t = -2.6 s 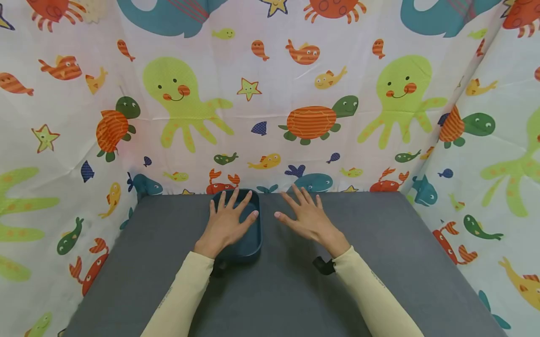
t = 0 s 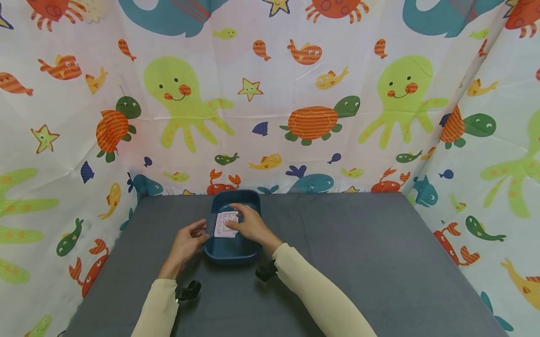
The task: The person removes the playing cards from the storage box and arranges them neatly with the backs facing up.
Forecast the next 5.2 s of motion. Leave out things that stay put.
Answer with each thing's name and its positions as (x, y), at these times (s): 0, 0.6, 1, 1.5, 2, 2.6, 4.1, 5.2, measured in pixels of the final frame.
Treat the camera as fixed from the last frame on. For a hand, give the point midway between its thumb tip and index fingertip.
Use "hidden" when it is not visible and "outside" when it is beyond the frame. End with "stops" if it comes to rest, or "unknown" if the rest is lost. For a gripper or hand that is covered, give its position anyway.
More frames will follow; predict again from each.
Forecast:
red-patterned playing card: (227, 223) (227, 223) (227, 223) (227, 223) (228, 224) (226, 230) (248, 218) (282, 213)
right hand: (231, 213) (231, 216) (232, 218) (234, 220) (233, 223) (235, 222) (259, 205) (291, 200)

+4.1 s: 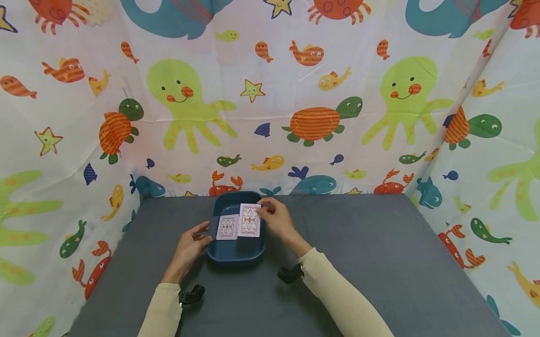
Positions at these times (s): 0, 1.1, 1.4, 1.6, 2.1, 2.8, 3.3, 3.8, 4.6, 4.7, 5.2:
red-patterned playing card: (250, 220) (284, 214) (282, 213) (279, 213) stops
right hand: (261, 206) (293, 201) (290, 200) (287, 200) (284, 204) (284, 204) (288, 196) (289, 197) (271, 199) (268, 199) (251, 202)

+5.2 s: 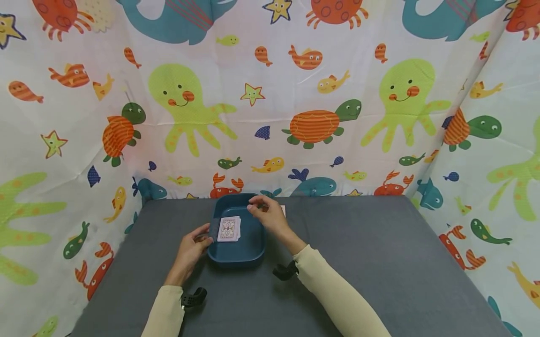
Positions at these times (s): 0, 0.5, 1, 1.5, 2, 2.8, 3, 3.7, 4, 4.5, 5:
red-patterned playing card: (229, 228) (229, 228) (229, 228) (229, 228) (228, 228) (228, 229) (228, 229) (228, 229) (227, 228) (228, 221) (235, 217)
right hand: (251, 204) (241, 208) (235, 214) (233, 219) (234, 223) (235, 228) (235, 229) (236, 225) (236, 218) (238, 208) (244, 204)

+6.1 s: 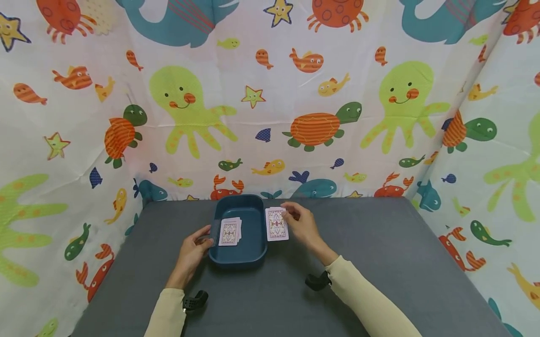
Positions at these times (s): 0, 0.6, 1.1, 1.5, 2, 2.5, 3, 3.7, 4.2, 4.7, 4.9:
red-patterned playing card: (277, 225) (296, 221) (307, 217) stops
right hand: (284, 209) (304, 207) (315, 205) (316, 204) (312, 207) (310, 207) (314, 205) (313, 203) (297, 208) (279, 209) (272, 209)

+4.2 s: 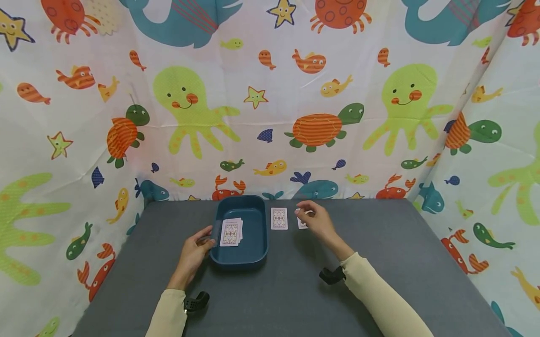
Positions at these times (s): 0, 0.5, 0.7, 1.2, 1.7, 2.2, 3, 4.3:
right hand: (298, 209) (280, 210) (274, 209) (252, 212) (240, 215) (236, 218) (237, 227) (238, 221)

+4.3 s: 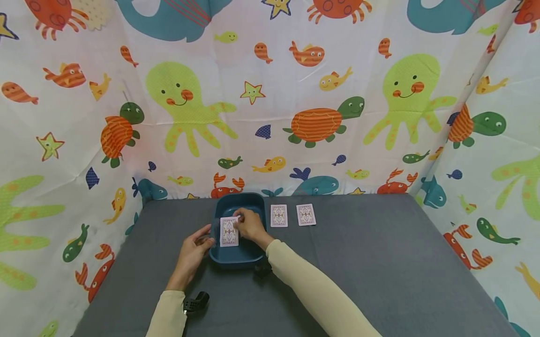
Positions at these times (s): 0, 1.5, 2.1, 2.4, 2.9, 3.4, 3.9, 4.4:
red-patterned playing card: (229, 232) (244, 227) (270, 228) (285, 227) (308, 223) (324, 219) (331, 216) (331, 215)
right hand: (237, 219) (254, 213) (278, 214) (293, 213) (316, 210) (331, 206) (336, 203) (336, 203)

